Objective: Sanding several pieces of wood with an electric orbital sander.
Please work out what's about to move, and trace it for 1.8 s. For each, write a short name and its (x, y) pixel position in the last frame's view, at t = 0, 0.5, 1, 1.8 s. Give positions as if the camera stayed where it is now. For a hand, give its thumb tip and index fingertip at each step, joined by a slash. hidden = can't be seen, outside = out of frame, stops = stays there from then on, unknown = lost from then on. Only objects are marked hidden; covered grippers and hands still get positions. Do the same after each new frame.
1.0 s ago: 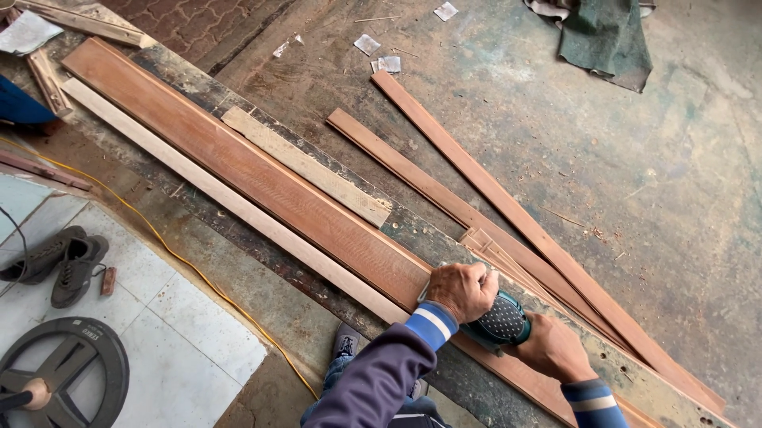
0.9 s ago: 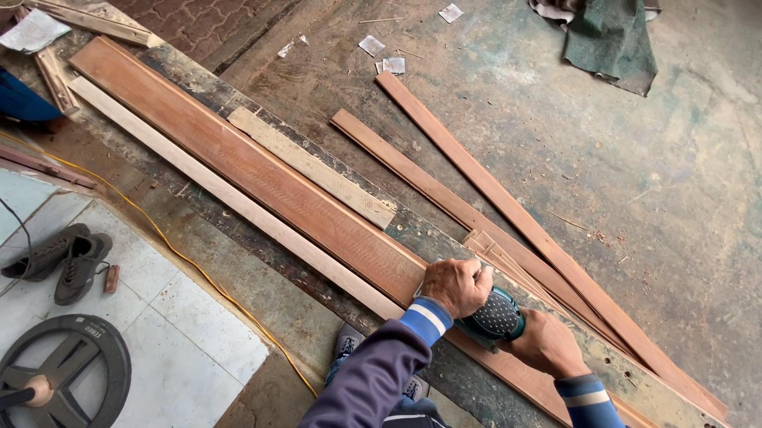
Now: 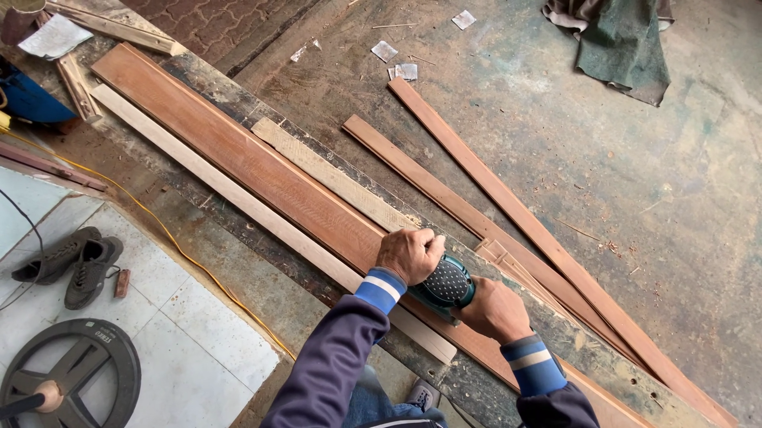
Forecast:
teal electric orbital sander: (441, 283) (401, 265) (397, 284) outside
left hand: (441, 235)/(430, 248) (398, 219)/(391, 228) (388, 243)/(383, 247) outside
right hand: (453, 310)/(466, 290) (410, 291)/(423, 274) (417, 312)/(424, 308) outside

